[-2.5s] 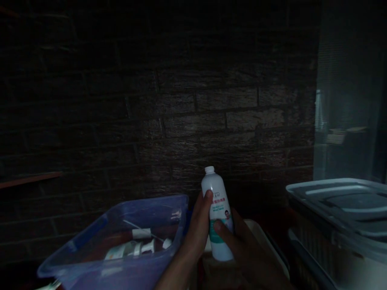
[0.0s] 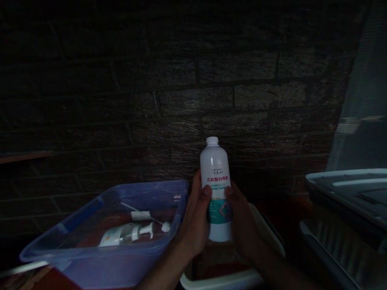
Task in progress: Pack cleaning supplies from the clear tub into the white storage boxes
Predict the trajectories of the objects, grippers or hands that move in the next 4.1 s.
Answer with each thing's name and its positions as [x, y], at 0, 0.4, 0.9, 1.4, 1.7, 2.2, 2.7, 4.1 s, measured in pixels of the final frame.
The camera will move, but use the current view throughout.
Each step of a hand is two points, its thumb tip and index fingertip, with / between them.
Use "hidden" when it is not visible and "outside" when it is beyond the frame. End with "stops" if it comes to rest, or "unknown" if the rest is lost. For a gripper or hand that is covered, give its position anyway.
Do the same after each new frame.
left hand: [207, 184]/[206, 168] [207, 185]/[207, 169] [208, 184]/[208, 169] [207, 184]/[207, 168] [206, 184]/[208, 170] [205, 183]/[208, 168] [207, 185]/[208, 168] [215, 193]/[205, 165]

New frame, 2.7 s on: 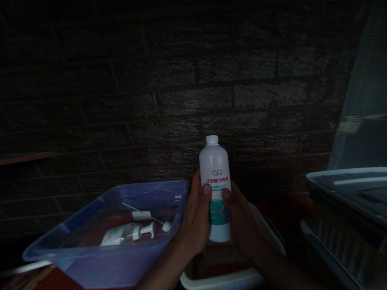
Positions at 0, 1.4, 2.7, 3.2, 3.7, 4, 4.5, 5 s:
left hand: [206, 184]/[208, 168] [214, 193]/[204, 165] [217, 192]/[205, 165] [216, 192]/[205, 166] [213, 193]/[204, 168] [213, 194]/[204, 167] [214, 192]/[206, 167] [216, 192]/[207, 167]

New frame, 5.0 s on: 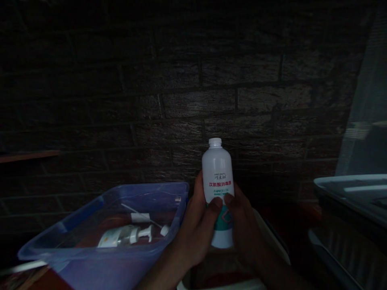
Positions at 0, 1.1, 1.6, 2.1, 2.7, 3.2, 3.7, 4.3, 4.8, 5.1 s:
white disinfectant bottle with teal label: [219, 193] [219, 193] [218, 194] [208, 199] [211, 197] [212, 198] [213, 196] stops
left hand: [217, 194]/[209, 169] [218, 193]/[209, 168] [214, 194]/[208, 169] [208, 180]/[204, 169] [205, 182]/[206, 168] [206, 189]/[204, 171] [207, 195]/[206, 171] [210, 192]/[209, 173] [209, 195]/[208, 173] [212, 198]/[210, 172]
right hand: [226, 196]/[219, 183] [224, 195]/[218, 184] [226, 195]/[220, 185] [207, 210]/[210, 192] [204, 212]/[208, 195] [205, 211]/[209, 195] [206, 208]/[212, 194] [209, 207]/[213, 193] [220, 201]/[215, 187] [221, 197]/[215, 189]

